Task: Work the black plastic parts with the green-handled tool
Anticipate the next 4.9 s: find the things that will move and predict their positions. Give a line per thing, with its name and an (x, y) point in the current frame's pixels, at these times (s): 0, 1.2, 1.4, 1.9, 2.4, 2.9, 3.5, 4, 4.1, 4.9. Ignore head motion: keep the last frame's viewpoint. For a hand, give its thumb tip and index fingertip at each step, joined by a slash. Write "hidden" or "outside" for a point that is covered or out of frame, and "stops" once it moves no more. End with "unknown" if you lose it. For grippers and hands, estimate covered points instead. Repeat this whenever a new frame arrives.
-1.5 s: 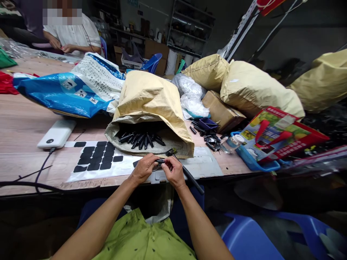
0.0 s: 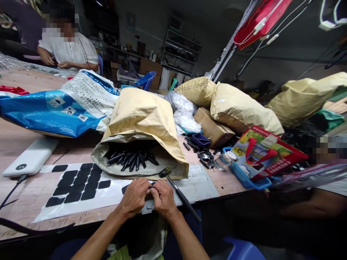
right hand: (153, 188)/(152, 192) (152, 188)/(151, 191) (152, 190)/(151, 193) (155, 188)/(153, 195) (153, 187)/(156, 197) (152, 187)/(157, 196) (156, 184)/(154, 195) (160, 182)/(152, 193) stops

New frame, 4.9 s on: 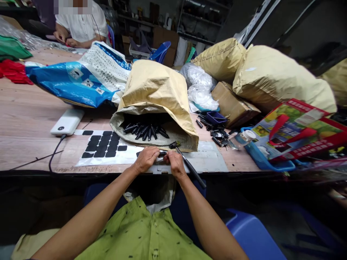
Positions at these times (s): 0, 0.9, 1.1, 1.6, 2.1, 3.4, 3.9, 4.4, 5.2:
small hammer with yellow-green head: (189, 165) (189, 165) (189, 165) (189, 165) (189, 165) (183, 173) (181, 173) (182, 172) (194, 171)
left hand: (160, 153)/(160, 158) (149, 192)/(149, 190) (160, 191)/(160, 189) (145, 132)/(142, 131) (163, 158)/(161, 155) (163, 160)/(162, 156) (163, 161)/(162, 157) (163, 160)/(162, 157) (161, 153)/(161, 156)
right hand: (171, 151)/(165, 161) (169, 152)/(166, 162) (169, 153)/(166, 162) (169, 152)/(167, 162) (179, 155)/(177, 157) (180, 170)/(177, 161) (178, 169)/(175, 160) (180, 169)/(177, 159) (191, 166)/(187, 156)

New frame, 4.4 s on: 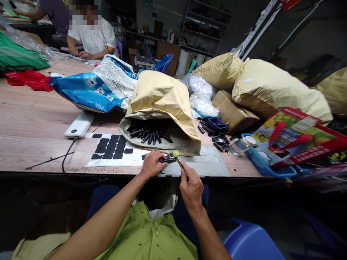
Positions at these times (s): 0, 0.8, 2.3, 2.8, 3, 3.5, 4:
small hammer with yellow-green head: (186, 173) (197, 173) stops
left hand: (166, 163)/(166, 160) (165, 156)/(165, 159) stops
right hand: (184, 171)/(180, 162) (194, 169)/(190, 159) (169, 153)/(168, 154) stops

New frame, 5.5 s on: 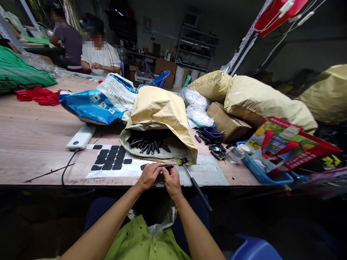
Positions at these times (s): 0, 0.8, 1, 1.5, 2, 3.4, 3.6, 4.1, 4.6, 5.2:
small hammer with yellow-green head: (195, 183) (195, 183) (195, 183) (195, 183) (195, 183) (190, 183) (188, 187) (187, 187) (191, 178) (191, 179)
black plastic part: hidden hidden hidden hidden (162, 162) (164, 171) (163, 172) (162, 171) (164, 169) (166, 168)
left hand: (162, 167)/(163, 171) (159, 163)/(161, 170) (159, 163)/(161, 170) (159, 162)/(160, 170) (160, 163)/(160, 167) (165, 175)/(165, 170) (165, 175)/(166, 170) (165, 174)/(165, 169) (164, 168)/(165, 170) (164, 167)/(162, 173)
right hand: (162, 167)/(161, 165) (150, 209)/(147, 201) (148, 211)/(143, 203) (167, 150)/(167, 148) (163, 166)/(162, 170) (185, 178)/(181, 168) (184, 180)/(178, 170) (181, 180)/(175, 170) (186, 171)/(181, 163) (168, 171)/(167, 166)

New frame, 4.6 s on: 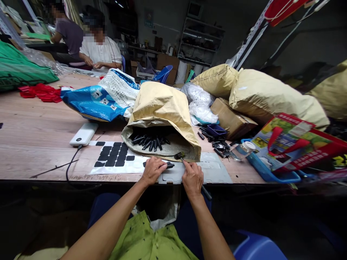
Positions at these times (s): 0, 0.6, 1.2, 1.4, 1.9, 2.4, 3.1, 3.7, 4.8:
black plastic part: (167, 166) (169, 165) (167, 168) (168, 169) (170, 169) (169, 170) (164, 193) hidden hidden
left hand: (167, 165)/(168, 167) (166, 164)/(165, 170) (166, 165)/(163, 171) (166, 166)/(165, 171) (167, 166)/(167, 170) (167, 170)/(167, 169) (162, 194)/(164, 192) (164, 157)/(162, 153) (173, 168)/(176, 161)
right hand: (188, 168)/(184, 161) (171, 168)/(170, 163) (170, 169)/(169, 170) (170, 172)/(170, 169) (173, 174)/(170, 166) (175, 176)/(171, 167) (178, 179)/(171, 168) (176, 177)/(170, 168) (179, 164)/(175, 171)

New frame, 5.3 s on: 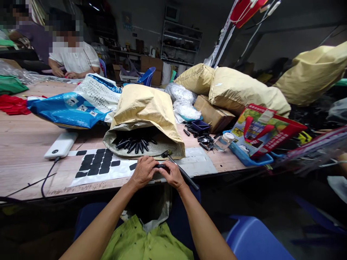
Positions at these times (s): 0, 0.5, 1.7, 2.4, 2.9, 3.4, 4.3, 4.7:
small hammer with yellow-green head: (183, 173) (183, 173) (183, 173) (183, 173) (182, 172) (182, 179) (183, 181) (183, 183)
right hand: (159, 168)/(160, 169) (157, 170)/(158, 170) (157, 171)/(159, 169) (159, 170)/(160, 170) (178, 167)/(178, 166) (178, 176)/(177, 170) (180, 177)/(176, 166) (180, 179)/(177, 169)

